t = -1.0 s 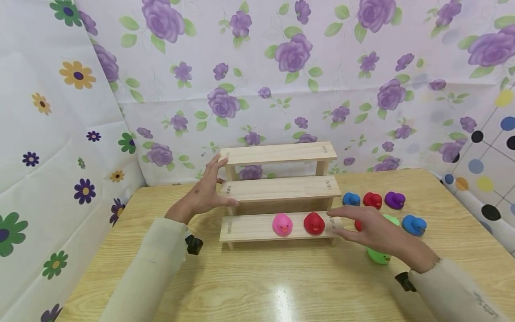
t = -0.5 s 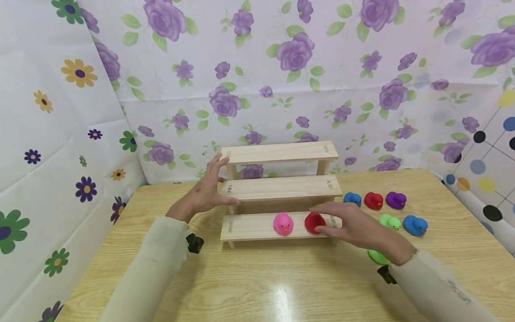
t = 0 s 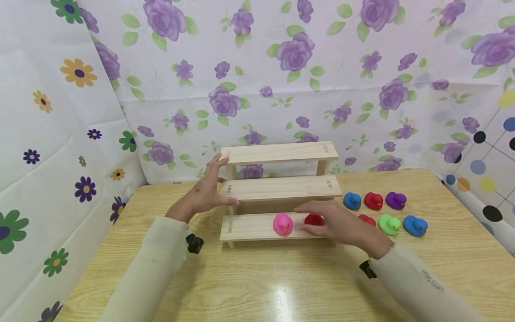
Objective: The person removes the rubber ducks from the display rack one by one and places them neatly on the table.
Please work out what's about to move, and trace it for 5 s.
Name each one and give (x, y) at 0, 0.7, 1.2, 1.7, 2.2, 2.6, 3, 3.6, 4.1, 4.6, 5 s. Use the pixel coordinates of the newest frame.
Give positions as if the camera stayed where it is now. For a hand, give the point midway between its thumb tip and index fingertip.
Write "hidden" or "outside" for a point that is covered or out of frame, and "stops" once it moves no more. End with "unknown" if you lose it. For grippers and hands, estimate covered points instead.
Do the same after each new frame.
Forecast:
pink rubber duck: (283, 224) (283, 224) (281, 225) (292, 220) (309, 217) (326, 215) (350, 218) (382, 225) (402, 238) (408, 251) (408, 252)
right hand: (294, 219) (280, 225) (278, 225) (289, 221) (307, 221) (324, 217) (349, 220) (380, 227) (401, 239) (404, 250) (402, 253)

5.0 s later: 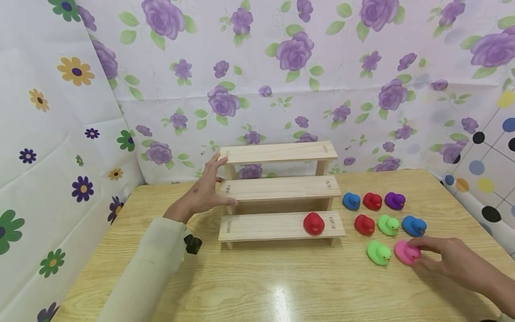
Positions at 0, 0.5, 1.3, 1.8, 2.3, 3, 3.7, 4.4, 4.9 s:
red rubber duck: (314, 224) (314, 224) (314, 224) (314, 224) (314, 224) (320, 222) (359, 221) (405, 223) (432, 238)
right hand: (401, 254) (397, 243) (358, 229) (333, 225) (316, 224) (315, 222) (355, 222) (402, 225) (430, 237)

